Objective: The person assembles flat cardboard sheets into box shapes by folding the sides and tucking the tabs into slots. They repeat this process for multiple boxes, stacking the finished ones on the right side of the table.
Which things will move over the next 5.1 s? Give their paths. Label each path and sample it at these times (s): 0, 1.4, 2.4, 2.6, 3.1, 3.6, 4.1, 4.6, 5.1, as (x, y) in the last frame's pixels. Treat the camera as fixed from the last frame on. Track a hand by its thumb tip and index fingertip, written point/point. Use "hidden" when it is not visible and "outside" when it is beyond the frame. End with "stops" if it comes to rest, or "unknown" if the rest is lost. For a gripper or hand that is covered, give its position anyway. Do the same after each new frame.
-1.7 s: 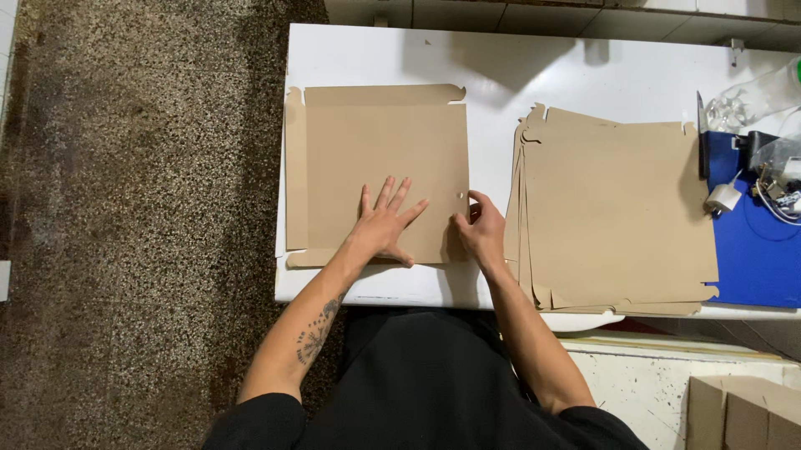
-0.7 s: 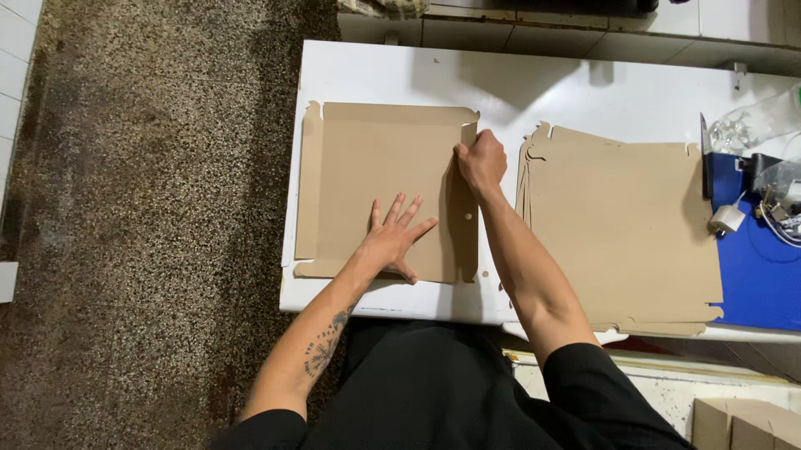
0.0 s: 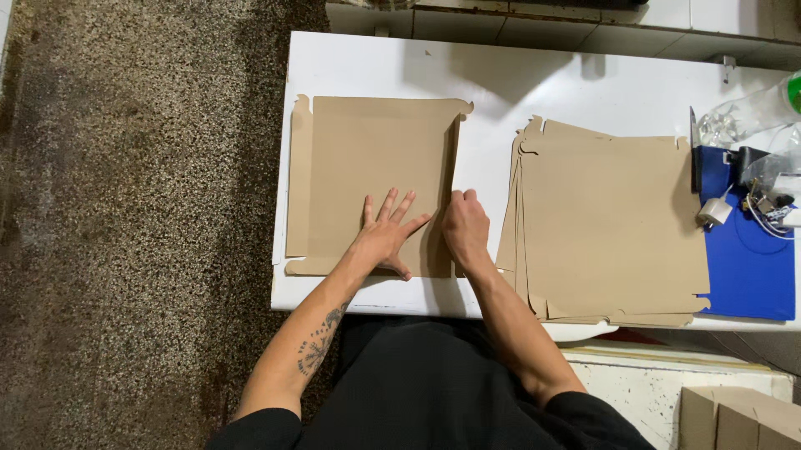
left hand: (407, 281)/(428, 217) (407, 282)/(429, 214) (405, 283)/(419, 210) (404, 279)/(425, 216) (408, 286)/(424, 233) (402, 282)/(419, 236) (293, 271)/(273, 272) (302, 272)/(300, 267) (281, 228)/(269, 224)
right hand: (458, 212)/(456, 208) (419, 161)/(441, 133) (430, 302)/(428, 275) (454, 274)/(425, 262) (466, 269)/(463, 263) (457, 255)/(464, 238) (403, 280)/(389, 264) (379, 288)/(367, 269) (382, 285)/(367, 260)

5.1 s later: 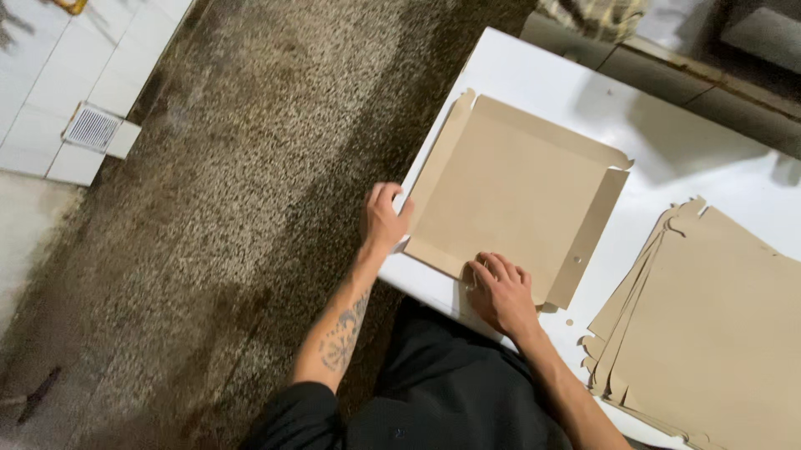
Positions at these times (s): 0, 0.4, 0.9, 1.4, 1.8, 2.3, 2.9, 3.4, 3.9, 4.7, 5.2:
left hand: (410, 202)/(401, 194) (456, 113)/(459, 94) (467, 110)/(469, 107) (486, 151)/(475, 124) (542, 238)/(557, 194) (569, 211)/(582, 169) stops
right hand: (475, 293)/(471, 264) (477, 297)/(474, 265) (478, 279)/(477, 254) (530, 246)/(538, 225) (621, 169)/(627, 170) (622, 159)/(645, 147) (603, 168)/(637, 148) (619, 176)/(612, 153) (616, 169)/(618, 152) stops

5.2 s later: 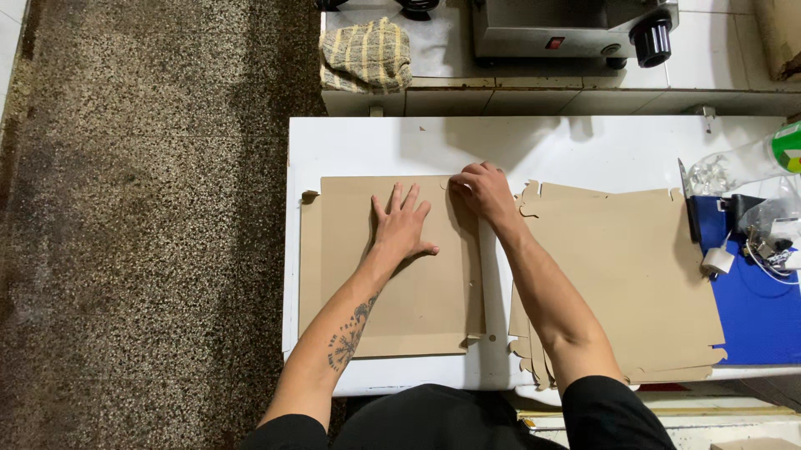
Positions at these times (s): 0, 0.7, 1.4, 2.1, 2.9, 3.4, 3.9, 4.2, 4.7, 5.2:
brown cardboard box blank: (392, 265) (392, 267) (392, 260) (378, 258) (376, 257) (374, 259) (371, 261) (374, 268) (383, 255) (379, 269)
left hand: (436, 253)/(425, 213) (438, 255)/(426, 214) (454, 307)/(447, 291) (422, 347)/(418, 345) (424, 339)/(421, 334) (420, 343)/(421, 335) (419, 345)/(421, 339) (400, 360)/(410, 343) (329, 342)/(353, 328) (387, 354)/(388, 357)
right hand: (457, 188)/(453, 181) (456, 188)/(454, 179) (502, 323)/(476, 292) (453, 353)/(448, 347) (448, 344)/(449, 344) (444, 346)/(442, 344) (441, 348)/(442, 347) (447, 357)/(437, 347) (452, 344)/(449, 306) (439, 365)/(438, 365)

